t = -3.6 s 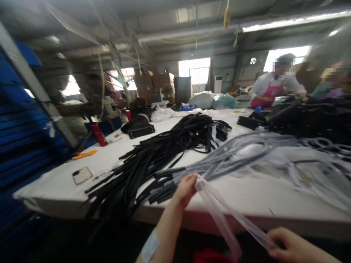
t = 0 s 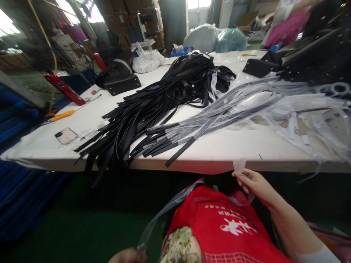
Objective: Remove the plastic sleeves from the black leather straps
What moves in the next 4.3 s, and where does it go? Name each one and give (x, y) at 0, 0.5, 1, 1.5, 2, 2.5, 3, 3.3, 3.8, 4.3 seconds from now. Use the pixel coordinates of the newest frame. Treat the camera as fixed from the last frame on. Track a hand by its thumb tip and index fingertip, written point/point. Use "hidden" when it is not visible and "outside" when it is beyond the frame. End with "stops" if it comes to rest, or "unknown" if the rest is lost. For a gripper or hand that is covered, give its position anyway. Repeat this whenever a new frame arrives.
clear plastic sleeve: (184, 194) (233, 181) (228, 176) (231, 167) (236, 175) (238, 168) (236, 166) (221, 158) (220, 159) (216, 162)
right hand: (235, 174)/(232, 177) (226, 172)/(225, 175) (222, 175)/(223, 180) (233, 163)/(227, 169) (238, 158)/(235, 161) (244, 159)/(242, 164) (258, 153)/(254, 158) (306, 137)/(310, 137) (276, 141)/(277, 140) (225, 130)/(225, 132)

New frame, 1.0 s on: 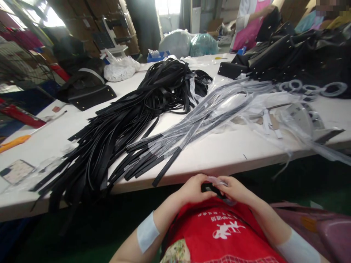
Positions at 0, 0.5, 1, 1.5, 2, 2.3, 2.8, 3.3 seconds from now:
clear plastic sleeve: (219, 184) (220, 177) (226, 185) (227, 177) (225, 175) (210, 168) (209, 169) (205, 172)
left hand: (216, 197)/(215, 184) (216, 167)/(212, 171) (227, 175)/(212, 177) (230, 170)/(228, 174) (230, 170)/(219, 173) (213, 161)/(205, 164) (214, 164)/(205, 166) (206, 165)/(198, 167)
right hand: (213, 184)/(215, 188) (221, 172)/(217, 178) (226, 167)/(223, 170) (231, 167)/(230, 172) (243, 158)/(240, 162) (279, 132)/(283, 132) (256, 140)/(257, 139) (210, 137)/(210, 139)

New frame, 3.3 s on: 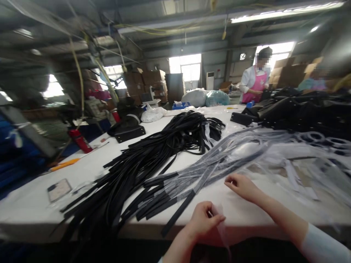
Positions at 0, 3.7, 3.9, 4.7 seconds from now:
clear plastic sleeve: (222, 226) hidden (249, 228) (250, 249)
black leather strap: hidden hidden (264, 187) (304, 202)

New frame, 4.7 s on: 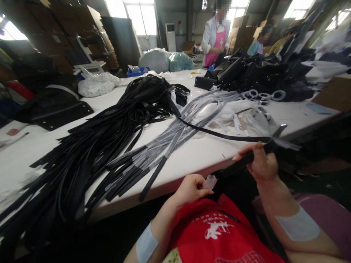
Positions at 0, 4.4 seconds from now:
black leather strap: (244, 139) (225, 168)
left hand: (214, 193)/(207, 194) (217, 174)/(218, 182)
right hand: (257, 143)/(241, 152) (220, 164)/(203, 168)

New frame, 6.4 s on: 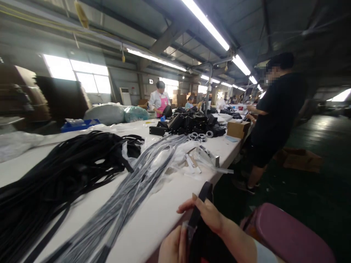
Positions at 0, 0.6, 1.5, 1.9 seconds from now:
clear plastic sleeve: (188, 235) (170, 248) (176, 220) (182, 226)
black leather strap: (202, 197) (186, 169) (179, 142) (185, 159)
left hand: (187, 227)/(192, 239) (176, 185)/(183, 201) (169, 168)/(177, 177) (183, 195)/(189, 196)
right hand: (195, 194)/(178, 212) (173, 174)/(160, 186) (167, 154)/(153, 170) (180, 145)/(161, 164)

